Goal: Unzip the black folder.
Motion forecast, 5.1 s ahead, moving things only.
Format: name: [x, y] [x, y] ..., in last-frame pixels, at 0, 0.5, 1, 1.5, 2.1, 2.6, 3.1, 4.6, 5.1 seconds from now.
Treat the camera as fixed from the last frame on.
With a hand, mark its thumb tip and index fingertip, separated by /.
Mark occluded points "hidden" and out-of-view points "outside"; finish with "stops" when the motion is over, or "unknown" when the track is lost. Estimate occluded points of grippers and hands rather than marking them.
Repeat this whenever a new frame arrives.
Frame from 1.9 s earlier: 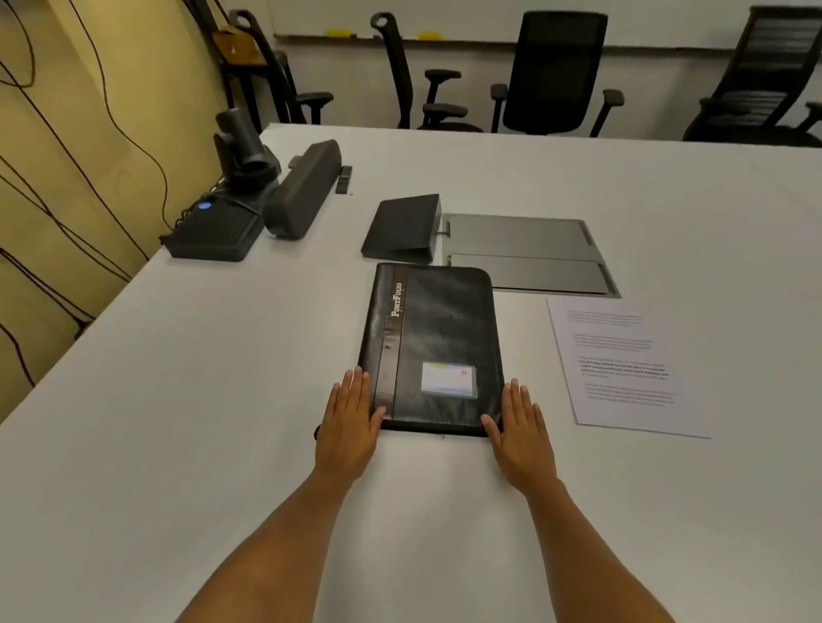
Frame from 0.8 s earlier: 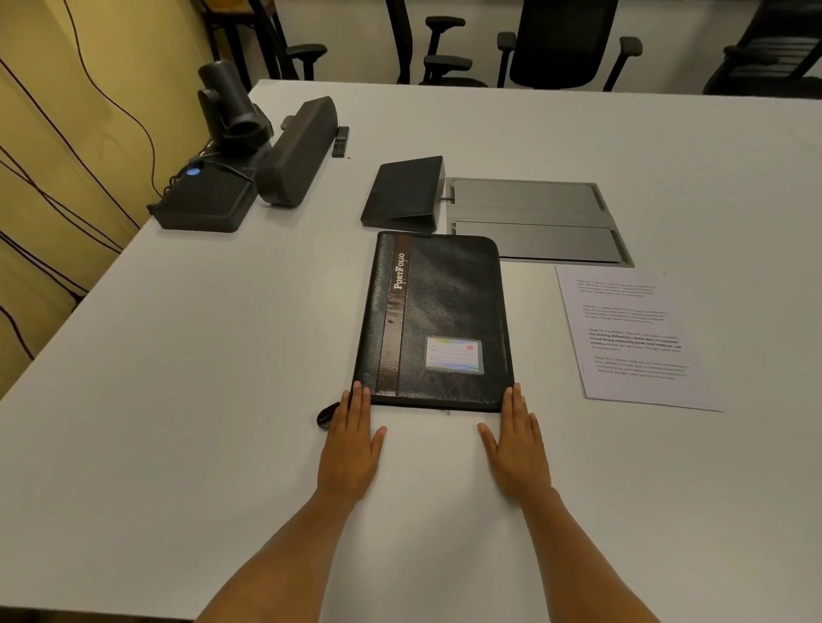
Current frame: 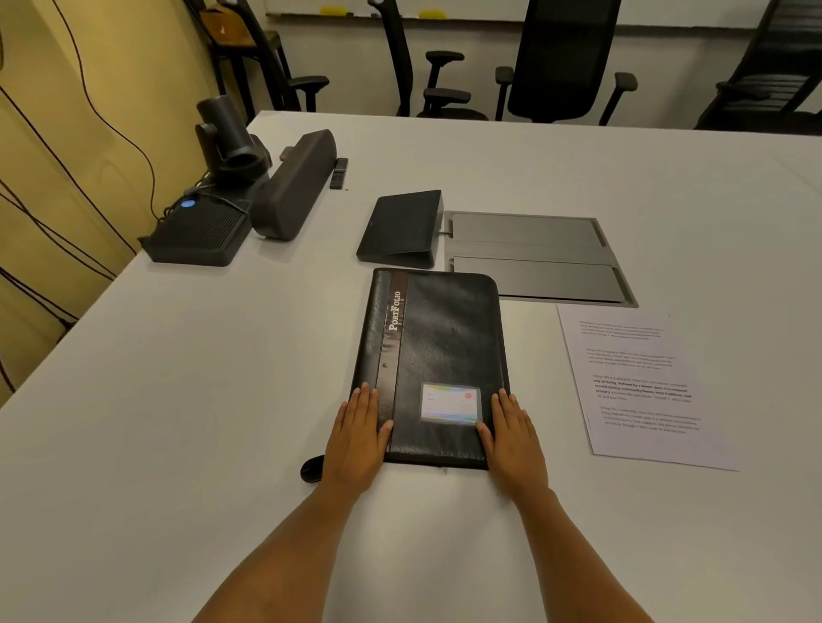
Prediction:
left hand: [388, 421]/[371, 383] [397, 326]/[381, 303] [399, 279]/[389, 261] [396, 272]/[390, 272] [392, 273]/[390, 275] [391, 276]/[389, 273] [376, 275]/[376, 274] [488, 301]/[453, 277] [500, 321]/[461, 293]
right hand: [481, 421]/[499, 390] [453, 330]/[466, 306] [440, 280]/[446, 267] [424, 268]/[421, 273] [386, 271]/[377, 274] [386, 271]/[381, 275] [389, 274]/[386, 278] [490, 283]/[482, 284] [502, 287]/[495, 289]

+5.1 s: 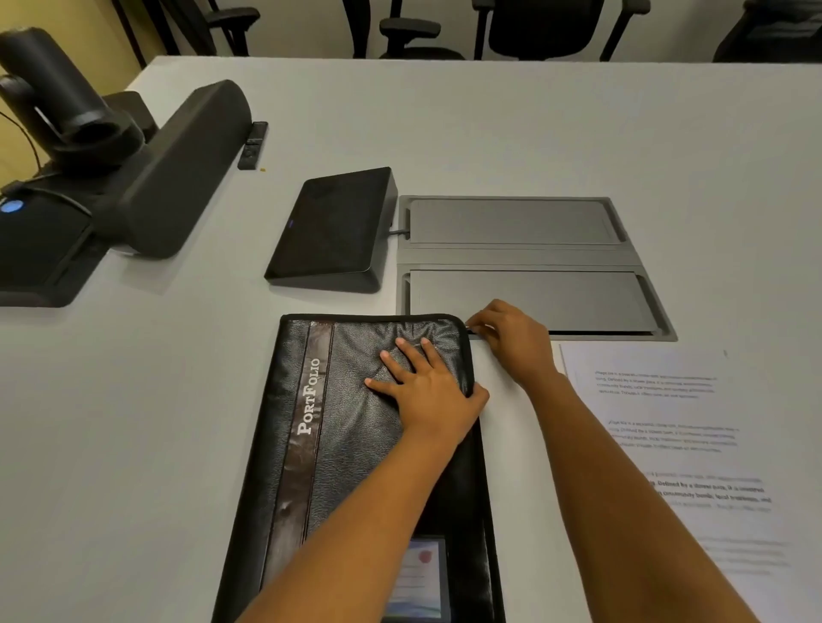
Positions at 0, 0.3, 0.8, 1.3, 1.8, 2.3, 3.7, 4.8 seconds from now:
black zip portfolio folder: [363, 469] [362, 475] [362, 479] [356, 485] [356, 489] [356, 489] [359, 534] [359, 526]
left hand: [477, 380]/[418, 335] [478, 378]/[419, 335] [476, 380]/[422, 337] [502, 504]/[447, 430] [491, 517]/[453, 453] [501, 527]/[452, 447] outside outside
right hand: [478, 322]/[468, 322] [489, 374]/[480, 371] [489, 417]/[483, 408] [486, 424]/[487, 421] [500, 489]/[494, 492] [511, 581]/[504, 579] outside outside

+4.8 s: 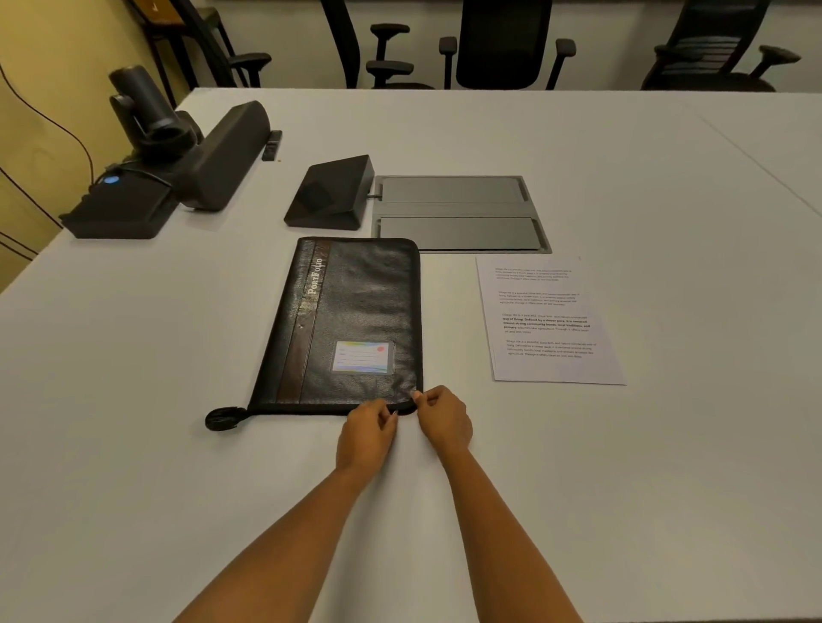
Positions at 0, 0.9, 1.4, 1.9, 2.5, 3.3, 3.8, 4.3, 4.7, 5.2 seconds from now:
left hand: [394, 412]/[389, 425] [385, 416]/[380, 424] [390, 411]/[384, 421] [392, 410]/[387, 419] [419, 398]/[397, 359] [409, 382]/[404, 360] [400, 381]/[382, 390] [392, 418]/[389, 430] [383, 416]/[384, 429] [376, 413]/[369, 423]
right hand: [418, 389]/[424, 400] [412, 390]/[421, 397] [412, 390]/[420, 396] [412, 398]/[420, 396] [417, 412]/[417, 412] [429, 408]/[429, 407] [390, 422]/[392, 423] [403, 405]/[395, 428] [400, 393]/[405, 415] [403, 394]/[404, 415]

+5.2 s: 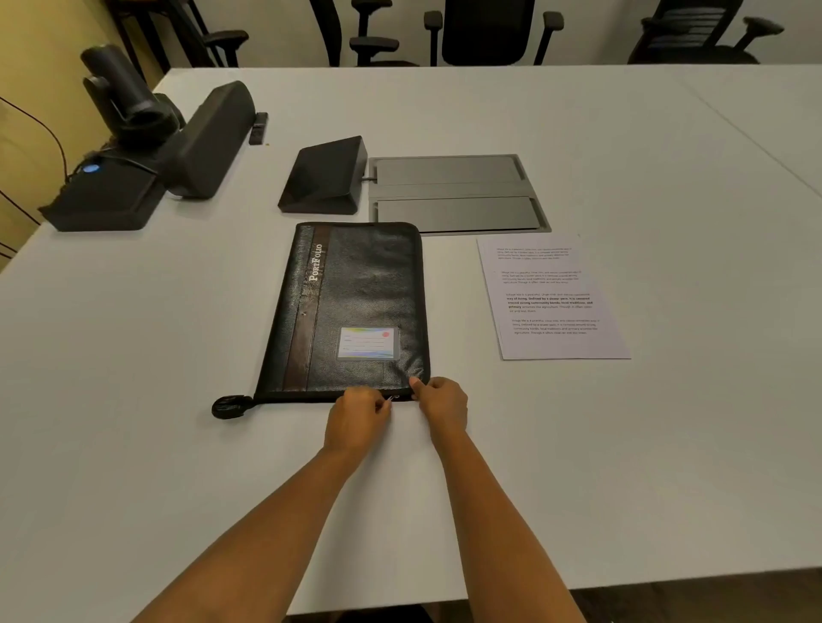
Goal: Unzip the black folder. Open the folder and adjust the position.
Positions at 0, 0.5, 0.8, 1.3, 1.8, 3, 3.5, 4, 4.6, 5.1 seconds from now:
black zip portfolio folder: [348, 310] [364, 307] [362, 309] [360, 307] [356, 308] [345, 309] [347, 311] [346, 310] [319, 294] [295, 303]
left hand: [389, 397]/[382, 407] [362, 400]/[360, 415] [361, 398]/[360, 408] [308, 405]/[307, 412] [297, 406]/[296, 411] [228, 401]/[223, 397] [303, 380]/[282, 350] [334, 393]/[288, 343] [364, 312]/[375, 262] [201, 240]/[209, 215]
right hand: [414, 376]/[416, 397] [440, 358]/[440, 371] [403, 373]/[402, 390] [398, 378]/[394, 396] [371, 389]/[366, 359] [367, 395]/[354, 367] [404, 353]/[426, 334] [422, 326]/[434, 326] [386, 248]/[366, 256] [371, 362]/[387, 335]

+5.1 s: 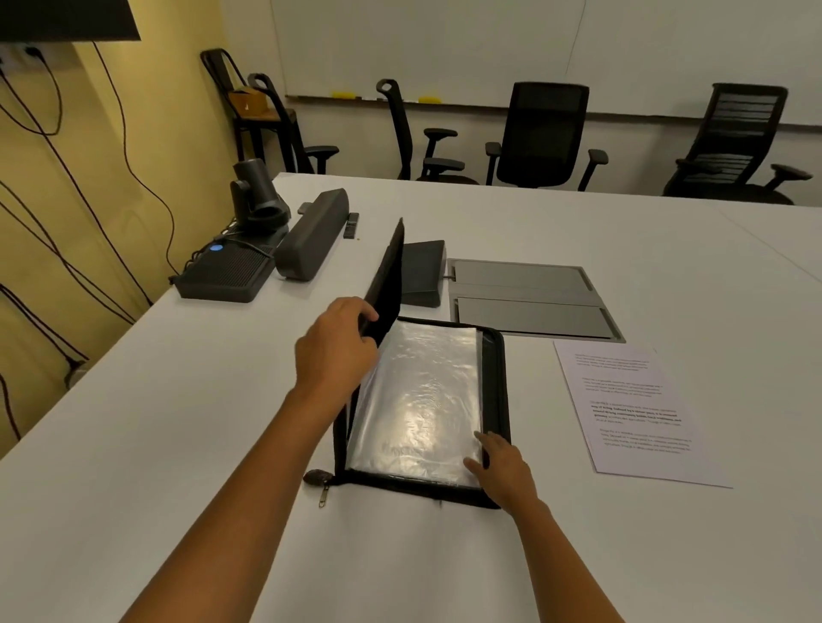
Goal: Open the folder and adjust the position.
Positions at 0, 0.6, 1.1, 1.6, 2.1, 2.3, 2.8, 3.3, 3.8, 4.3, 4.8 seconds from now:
black zip portfolio folder: [411, 392] [368, 392] [362, 394] [362, 396] [361, 387] [363, 381] [381, 354] [424, 366] [439, 366] [433, 376] [426, 387]
left hand: [361, 332]/[370, 312] [258, 352]/[245, 319] [257, 408]/[248, 385] [246, 429]/[219, 421] [250, 416]/[233, 430] [256, 398]/[256, 412] [269, 324]/[276, 328] [335, 288]/[342, 303] [355, 325]/[352, 325] [351, 344]/[344, 331] [335, 370]/[328, 345]
right hand: [464, 457]/[477, 430] [472, 463]/[476, 432] [479, 438]/[478, 434] [488, 403]/[492, 406] [494, 387]/[510, 396] [498, 390]/[506, 406] [493, 375]/[515, 370] [517, 339]/[520, 345] [535, 344]/[531, 352] [523, 357]/[531, 356] [513, 369]/[525, 357]

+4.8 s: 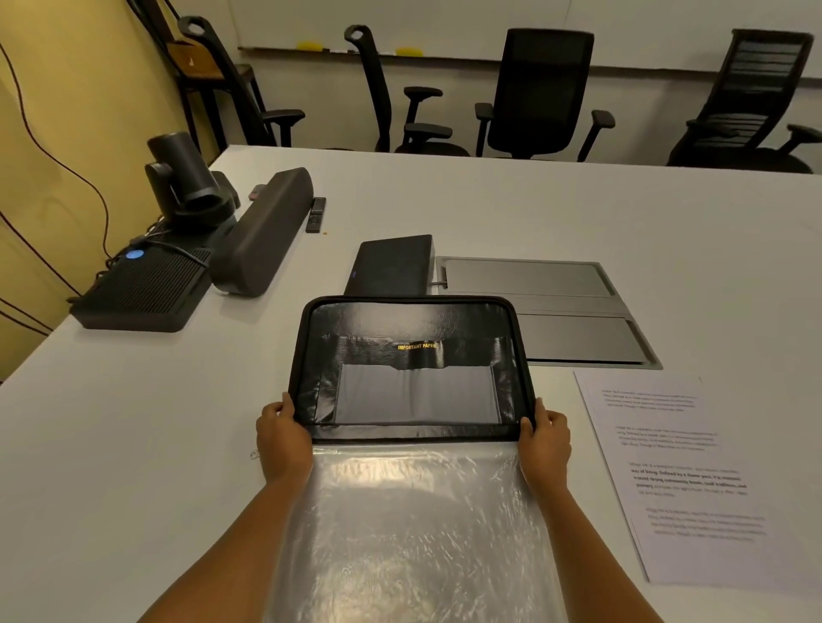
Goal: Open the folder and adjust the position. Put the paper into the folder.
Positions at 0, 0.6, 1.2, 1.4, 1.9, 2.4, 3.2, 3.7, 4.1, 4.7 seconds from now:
black zip portfolio folder: [414, 446] [406, 473] [408, 467] [408, 478] [396, 501] stops
printed white paper sheets: [681, 473] [681, 473] [681, 473] [681, 473] [681, 473] [681, 473] [681, 473] [685, 474] [681, 475] [737, 485]
left hand: [289, 434]/[279, 398] [285, 461]/[271, 427] [302, 448]/[287, 416] [319, 486]/[307, 449] [335, 599]/[322, 543] outside/[443, 599] [634, 518]/[607, 490] [629, 477]/[605, 467] [626, 478]/[602, 470] [704, 476]/[687, 467]
right hand: [527, 420]/[541, 399] [525, 453]/[538, 431] [516, 453]/[533, 427] [513, 489]/[535, 458] [540, 603]/[557, 553] outside/[611, 607] [787, 524]/[791, 500] [762, 476]/[763, 469] [739, 477]/[736, 477] [805, 514]/[765, 476]

